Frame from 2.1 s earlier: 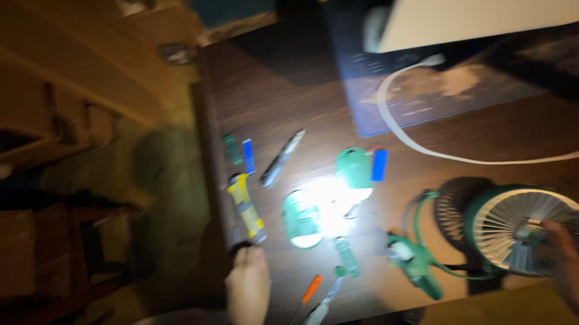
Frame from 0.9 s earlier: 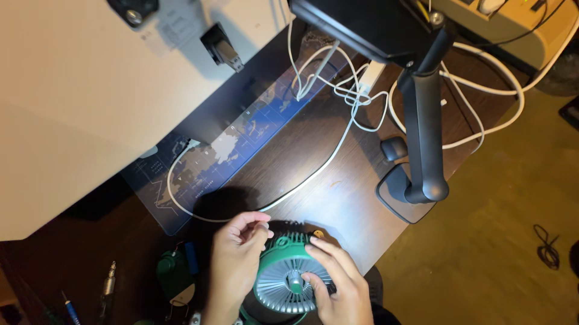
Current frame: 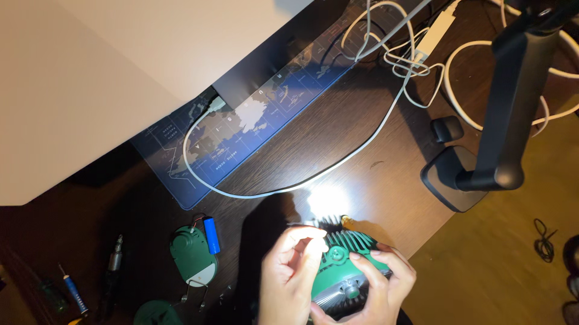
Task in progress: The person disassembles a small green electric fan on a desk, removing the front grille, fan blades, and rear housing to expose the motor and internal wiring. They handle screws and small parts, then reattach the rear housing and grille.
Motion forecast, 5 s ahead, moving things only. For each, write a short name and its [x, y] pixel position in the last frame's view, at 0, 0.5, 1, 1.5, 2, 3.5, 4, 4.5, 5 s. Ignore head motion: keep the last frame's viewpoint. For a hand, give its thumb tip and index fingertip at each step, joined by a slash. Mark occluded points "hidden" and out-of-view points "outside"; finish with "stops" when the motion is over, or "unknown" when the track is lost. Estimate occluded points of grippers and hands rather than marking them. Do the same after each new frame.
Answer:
round front fan grille with green rim: [348, 284] [345, 291] [348, 293] [336, 290] [331, 273] [337, 263] [339, 267] [339, 272] [254, 186]
green clip-on fan body with blades: [342, 255] [325, 262] [321, 257] [315, 261] [309, 269] [341, 273] stops
left hand: [320, 246]/[324, 236] [316, 260]/[319, 252] [310, 230]/[313, 224] [303, 214]/[306, 206] [301, 212]/[300, 201] [377, 300]/[353, 299] [319, 267]/[294, 241] [287, 244]/[300, 251] [256, 215]/[258, 220]
right hand: [307, 291]/[359, 258] [304, 297]/[353, 267] [327, 291]/[358, 248] [330, 251]/[341, 243] [334, 227]/[329, 215] [384, 304]/[383, 304] [410, 247]/[395, 245] [400, 250]/[380, 247] [382, 245]/[367, 241]

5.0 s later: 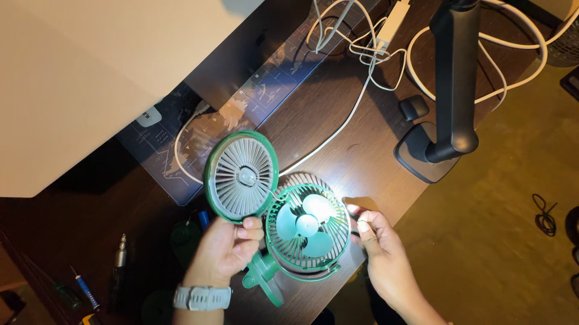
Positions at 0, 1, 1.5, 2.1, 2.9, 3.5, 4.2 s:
green clip-on fan body with blades: [307, 227] [307, 227] [307, 227] [307, 227] [291, 227] [274, 226] [267, 227]
left hand: [247, 205]/[249, 208] [253, 237]/[248, 228] [305, 265]/[303, 257] [319, 263]/[316, 255] [262, 207]/[264, 205] [260, 202]/[264, 202] [264, 207]/[265, 204]
right hand: [363, 220]/[351, 220] [345, 227]/[338, 225] [323, 257]/[316, 256] [337, 262]/[326, 258] [286, 206]/[286, 199] [284, 202]/[283, 195] [284, 199]/[281, 185]

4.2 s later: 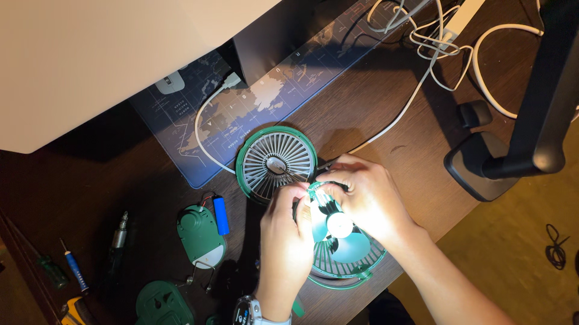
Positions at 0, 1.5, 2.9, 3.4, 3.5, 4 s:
round front fan grille with green rim: [276, 164] [276, 164] [275, 159] [313, 177] [328, 198] [344, 232]
green clip-on fan body with blades: [338, 227] [347, 229] [326, 241] stops
left hand: [306, 197]/[305, 193] [312, 227]/[318, 206] [251, 189]/[256, 187] [290, 244]/[293, 241] [303, 260]/[306, 257] [324, 279]/[327, 277]
right hand: [323, 191]/[321, 175] [324, 195]/[323, 184] [292, 131]/[308, 121] [381, 154]/[345, 137] [373, 206]/[361, 156] [369, 284]/[383, 214]

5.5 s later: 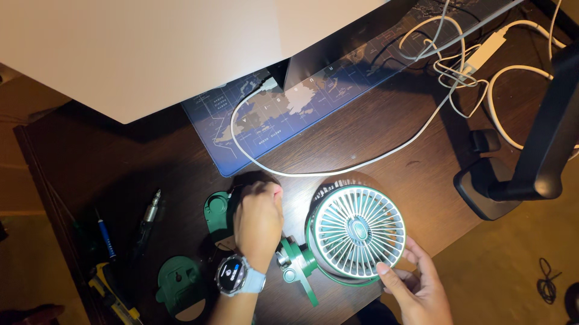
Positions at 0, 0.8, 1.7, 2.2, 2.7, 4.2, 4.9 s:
round front fan grille with green rim: [358, 231] [358, 231] [388, 251] [393, 258] [391, 258] [386, 253] [380, 246]
green clip-on fan body with blades: [342, 242] [340, 240] [350, 233] [355, 234] [355, 237] [351, 238] [350, 235]
left hand: [280, 191]/[277, 193] [321, 213]/[311, 200] [366, 266]/[345, 247] [374, 268]/[347, 234] [368, 263]/[343, 235] [355, 248]/[338, 226] [355, 252]/[333, 224]
right hand: [384, 264]/[405, 240] [390, 261]/[407, 236] [420, 246]/[418, 234] [430, 249]/[422, 238] [431, 250]/[429, 237] [430, 248]/[429, 231] [433, 244]/[429, 227]

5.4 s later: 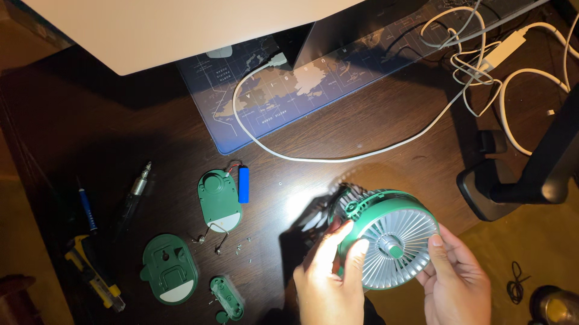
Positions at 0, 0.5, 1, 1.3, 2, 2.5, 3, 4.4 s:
round front fan grille with green rim: [389, 244] [393, 248] [398, 253] [392, 246] [389, 237] [397, 244] stops
left hand: [359, 244]/[346, 222] [364, 247]/[349, 219] [373, 264]/[355, 227] [367, 262]/[351, 222] [360, 244]/[341, 213] [353, 219]/[338, 202] [356, 204]/[343, 210] [344, 216]/[341, 218]
right hand: [436, 240]/[429, 225] [441, 241]/[432, 231] [445, 244]/[436, 237] [394, 276]/[436, 219] [367, 287]/[414, 214] [378, 287]/[430, 215] [380, 288]/[430, 215] [375, 286]/[428, 213]

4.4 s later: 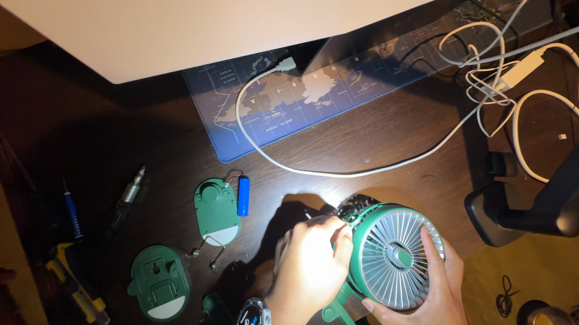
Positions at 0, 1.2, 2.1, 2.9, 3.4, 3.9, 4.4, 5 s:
round front fan grille with green rim: [398, 256] [398, 254] [395, 253] [424, 237] [407, 227] [410, 232] [402, 252] [409, 252]
green clip-on fan body with blades: [364, 247] [365, 245] [364, 242] [384, 233] [368, 223] [372, 228] [363, 244] [369, 241]
left hand: [348, 233]/[344, 233] [363, 238]/[349, 230] [375, 244]/[350, 220] [193, 299]/[181, 286] [260, 315]/[250, 301] [316, 316]/[303, 293] [316, 271]/[304, 251] [290, 206]/[291, 191]
right hand: [372, 302]/[431, 231] [370, 303]/[421, 232] [364, 298]/[432, 225] [394, 273]/[452, 215] [376, 268]/[441, 204] [376, 274]/[440, 206] [375, 293]/[432, 224] [384, 297]/[439, 224]

